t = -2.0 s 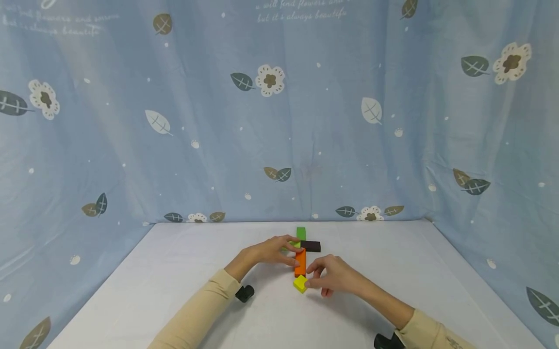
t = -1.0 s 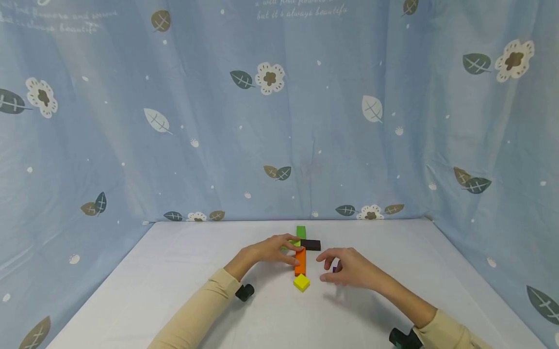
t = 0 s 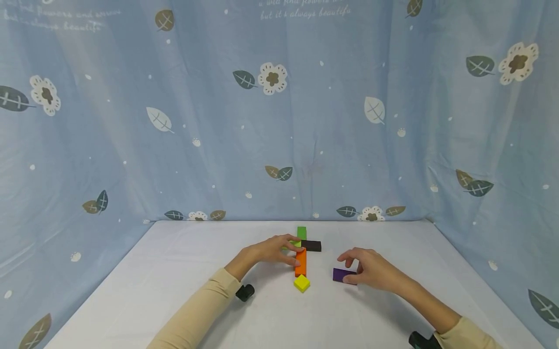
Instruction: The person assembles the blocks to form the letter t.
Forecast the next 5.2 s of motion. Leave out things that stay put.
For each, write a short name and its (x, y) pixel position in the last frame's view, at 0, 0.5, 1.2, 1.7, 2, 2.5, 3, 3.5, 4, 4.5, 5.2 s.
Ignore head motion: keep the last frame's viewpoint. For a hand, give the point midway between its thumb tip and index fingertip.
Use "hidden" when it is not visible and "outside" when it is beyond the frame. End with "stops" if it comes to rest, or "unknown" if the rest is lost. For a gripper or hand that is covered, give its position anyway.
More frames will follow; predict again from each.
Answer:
right hand: (341, 273) (347, 277) (349, 281) (349, 281) (349, 281) (350, 282) (350, 282) (349, 282) (349, 278) (348, 275) (344, 275)

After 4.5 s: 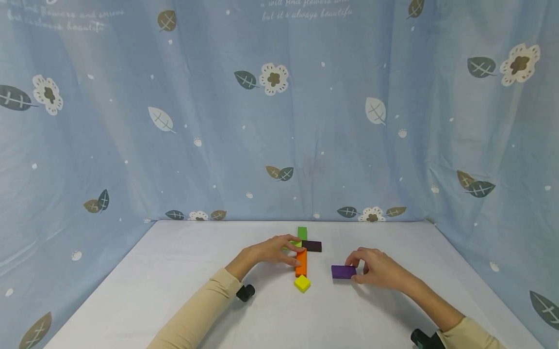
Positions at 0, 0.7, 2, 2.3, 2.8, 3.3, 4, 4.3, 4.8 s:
purple rectangular block: (343, 271) (340, 272) (329, 276) (325, 278) (322, 281) stops
right hand: (349, 275) (345, 276) (333, 279) (330, 280) (326, 283) stops

